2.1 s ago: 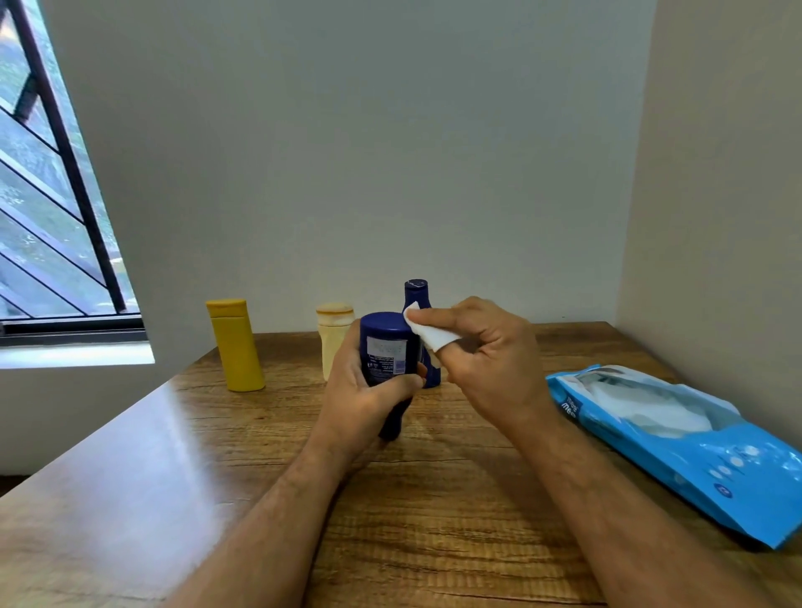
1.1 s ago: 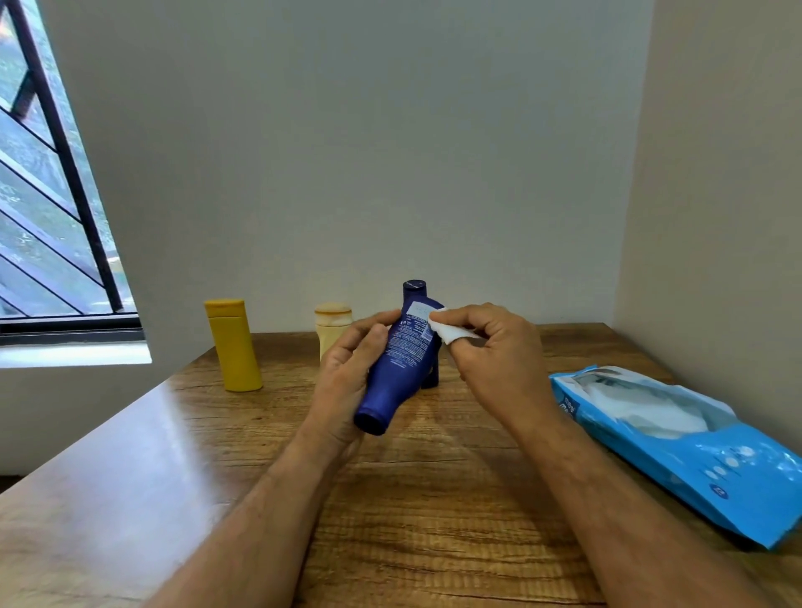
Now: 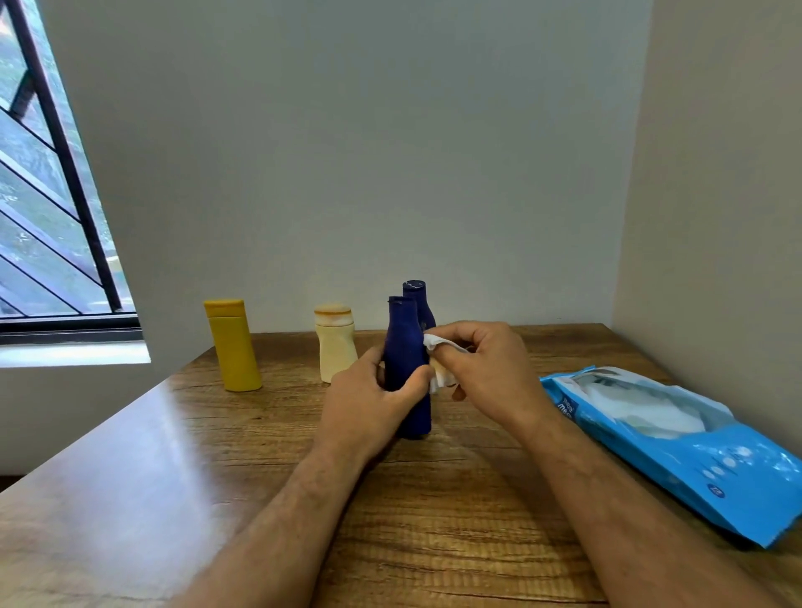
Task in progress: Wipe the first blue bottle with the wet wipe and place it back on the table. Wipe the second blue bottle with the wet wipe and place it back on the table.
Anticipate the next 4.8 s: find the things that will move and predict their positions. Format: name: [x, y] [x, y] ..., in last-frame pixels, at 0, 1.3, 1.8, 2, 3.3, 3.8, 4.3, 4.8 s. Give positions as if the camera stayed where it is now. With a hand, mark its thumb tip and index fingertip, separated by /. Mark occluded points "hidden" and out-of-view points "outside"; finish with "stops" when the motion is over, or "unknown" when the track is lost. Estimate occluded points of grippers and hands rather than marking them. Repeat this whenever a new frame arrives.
dark blue bottle: [406, 367] [437, 363] [476, 344] [481, 336] [488, 332] stops
white wet wipe: [440, 351] [504, 320] [523, 315] [526, 318] [493, 331] [484, 337] [476, 339] [474, 333]
left hand: [430, 364]/[407, 347] [474, 385]/[423, 358] [500, 371]/[444, 353] [486, 363]/[451, 350] [485, 376]/[456, 364] [459, 354]/[388, 340] [450, 343]/[382, 330] [465, 351]/[414, 333]
right hand: [433, 338]/[421, 328] [499, 311]/[493, 304] [519, 308]/[514, 297] [526, 312]/[521, 301] [486, 323]/[482, 318] [476, 330]/[474, 321] [469, 332]/[463, 324] [466, 328]/[457, 321]

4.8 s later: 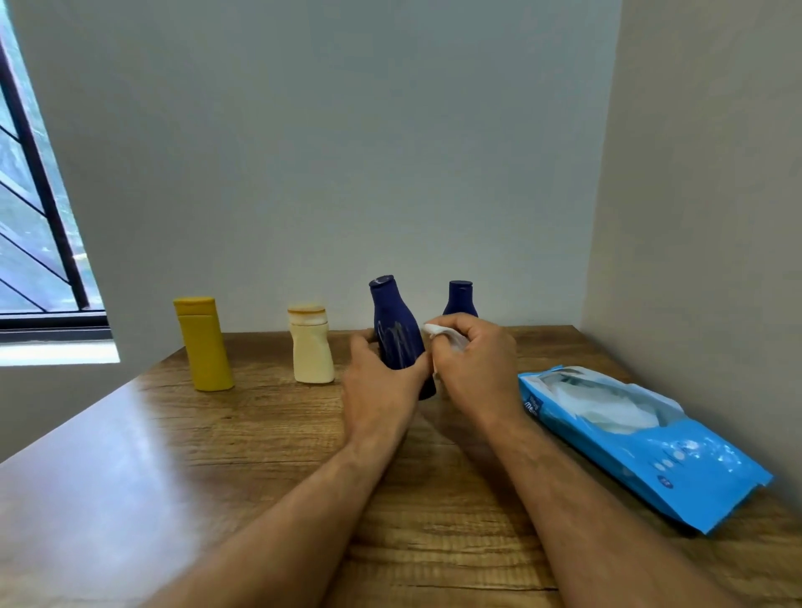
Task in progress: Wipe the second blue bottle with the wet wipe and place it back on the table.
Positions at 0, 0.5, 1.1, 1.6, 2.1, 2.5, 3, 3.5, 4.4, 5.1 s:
dark blue bottle: [400, 337] [384, 340] [395, 346] [398, 348] [380, 342] [366, 339] [372, 342] [385, 347] [396, 353] [397, 355]
white wet wipe: [444, 333] [423, 337] [421, 339] [424, 334] [403, 359] [399, 382] [402, 369] [406, 357] [417, 341] [413, 348]
left hand: [434, 351]/[386, 333] [422, 351]/[391, 322] [401, 331]/[405, 324] [371, 327]/[405, 336] [355, 324]/[390, 333] [340, 326]/[373, 333] [343, 328]/[381, 333] [360, 329]/[393, 335] [379, 330]/[404, 339] [383, 330]/[406, 336]
right hand: [435, 328]/[428, 322] [426, 338]/[412, 319] [420, 342]/[405, 324] [423, 334]/[410, 316] [401, 358]/[384, 346] [393, 382]/[375, 374] [399, 369]/[381, 360] [402, 358]/[387, 350] [416, 340]/[400, 326] [411, 347]/[394, 338]

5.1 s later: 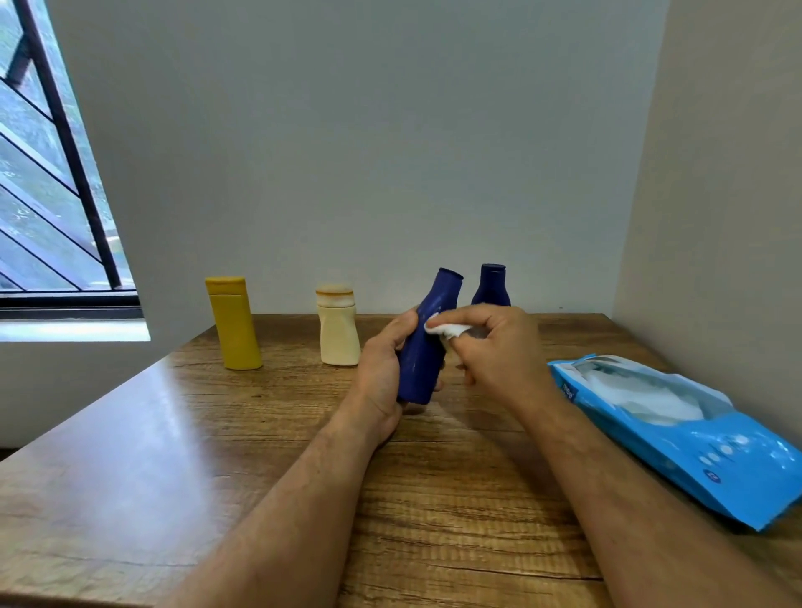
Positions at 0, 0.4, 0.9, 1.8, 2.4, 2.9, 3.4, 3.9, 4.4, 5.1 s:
dark blue bottle: [429, 337] [418, 331] [424, 336] [414, 330] [419, 331] [437, 340] [437, 340] [424, 333] [416, 330] [430, 337]
white wet wipe: [447, 330] [427, 370] [440, 332] [429, 361] [432, 344] [455, 326] [460, 316] [447, 326] [441, 328] [456, 306]
left hand: [415, 312]/[437, 318] [403, 310]/[429, 315] [414, 314]/[439, 324] [394, 315]/[425, 320] [394, 317]/[428, 323] [417, 320]/[442, 313] [418, 315]/[446, 320] [399, 314]/[427, 312] [390, 316]/[405, 302] [423, 314]/[443, 325]
right hand: [444, 329]/[428, 319] [426, 370]/[405, 363] [436, 331]/[421, 317] [426, 363]/[406, 354] [428, 343]/[414, 334] [450, 327]/[435, 312] [459, 313]/[446, 296] [447, 326]/[430, 310] [439, 328]/[423, 310] [452, 307]/[444, 289]

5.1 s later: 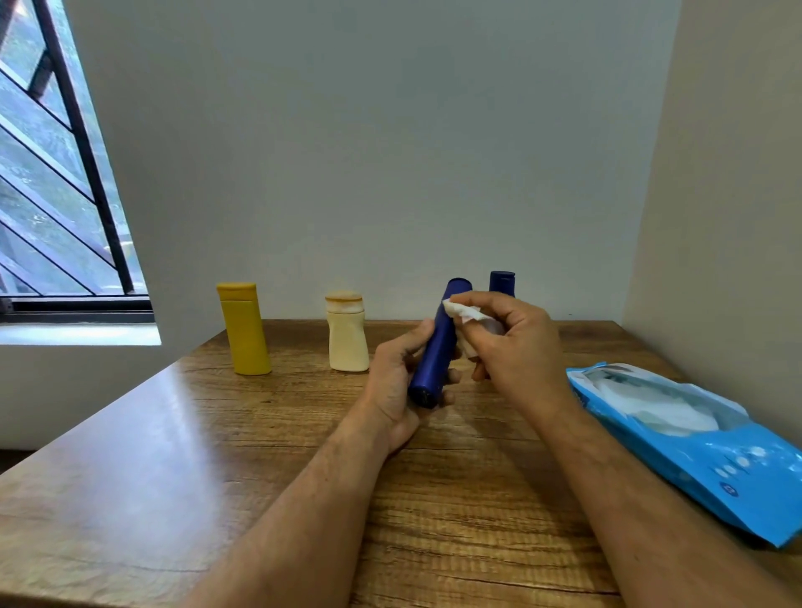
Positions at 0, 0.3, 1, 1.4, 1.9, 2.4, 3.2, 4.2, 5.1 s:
dark blue bottle: [440, 343] [425, 339] [427, 335] [415, 330] [432, 336] [448, 347] [434, 340] [440, 345] [452, 349]
white wet wipe: [466, 313] [433, 371] [439, 364] [431, 378] [452, 337] [473, 310] [440, 361] [458, 332] [472, 316]
left hand: [433, 321]/[453, 332] [417, 322]/[437, 316] [404, 321]/[437, 328] [393, 319]/[428, 323] [407, 322]/[435, 325] [423, 327]/[448, 332] [411, 327]/[440, 333] [434, 322]/[441, 317] [468, 374]/[457, 314]
right hand: [462, 314]/[455, 296] [424, 374]/[407, 363] [428, 368]/[413, 357] [423, 382]/[404, 368] [442, 336]/[433, 322] [471, 307]/[462, 292] [432, 363]/[416, 354] [452, 329]/[439, 314] [472, 315]/[457, 295]

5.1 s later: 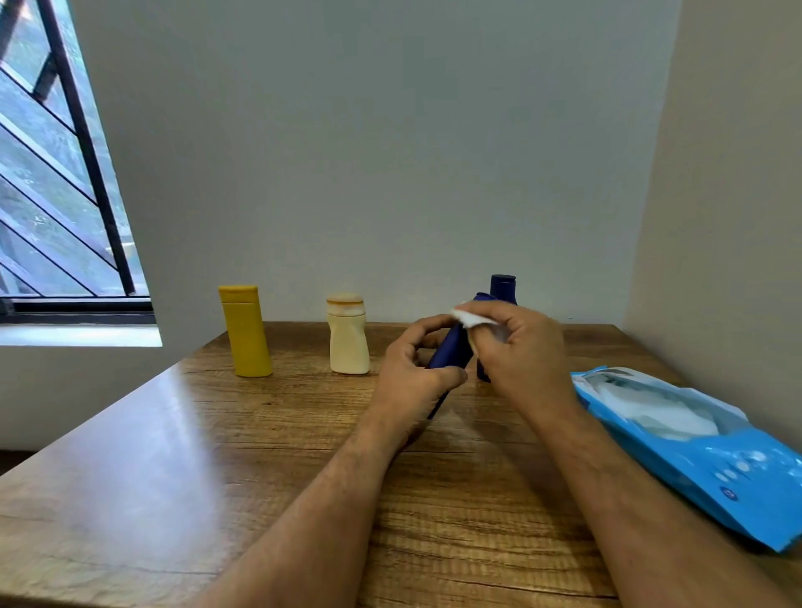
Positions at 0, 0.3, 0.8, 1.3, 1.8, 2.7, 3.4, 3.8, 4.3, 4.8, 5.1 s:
dark blue bottle: [452, 352] [446, 347] [428, 345] [449, 361] [441, 358] [426, 351] [415, 348] [430, 352] [429, 348] [436, 359] [437, 358]
white wet wipe: [472, 320] [458, 339] [457, 341] [482, 314] [455, 340] [441, 351] [437, 393] [442, 375] [455, 343] [469, 316] [464, 329]
left hand: [469, 377]/[458, 318] [455, 359]/[443, 312] [425, 341]/[431, 322] [464, 354]/[463, 334] [440, 342]/[463, 345] [423, 326]/[449, 339] [417, 331]/[421, 322] [414, 331]/[448, 337] [410, 314]/[440, 327] [435, 319]/[462, 344] [470, 358]/[456, 319]
right hand: [473, 319]/[458, 298] [461, 342]/[438, 320] [456, 341]/[434, 326] [482, 310]/[466, 295] [450, 335]/[432, 323] [436, 351]/[417, 334] [438, 393]/[412, 390] [440, 375]/[415, 366] [456, 342]/[438, 330] [476, 314]/[458, 298] [472, 330]/[450, 309]

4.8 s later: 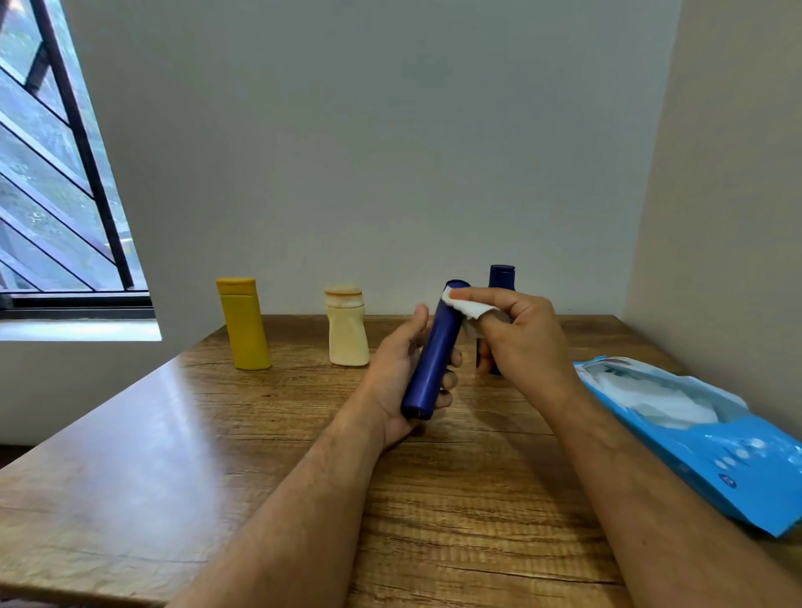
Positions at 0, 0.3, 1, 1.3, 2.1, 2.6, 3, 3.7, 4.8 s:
dark blue bottle: [435, 350] [435, 349] [419, 331] [432, 337] [411, 338] [417, 345] [418, 341] [416, 342] [431, 346]
left hand: [433, 309]/[461, 334] [469, 348]/[455, 310] [462, 337]/[422, 287] [473, 346]/[443, 300] [437, 347]/[423, 304] [442, 354]/[431, 309] [439, 355]/[430, 307] [444, 349]/[426, 308] [451, 355]/[447, 310]
right hand: [475, 304]/[456, 287] [470, 320]/[448, 299] [458, 308]/[450, 290] [471, 296]/[459, 288] [467, 301]/[456, 292] [464, 303]/[453, 289] [470, 305]/[459, 291] [465, 307]/[451, 291] [466, 312]/[446, 287]

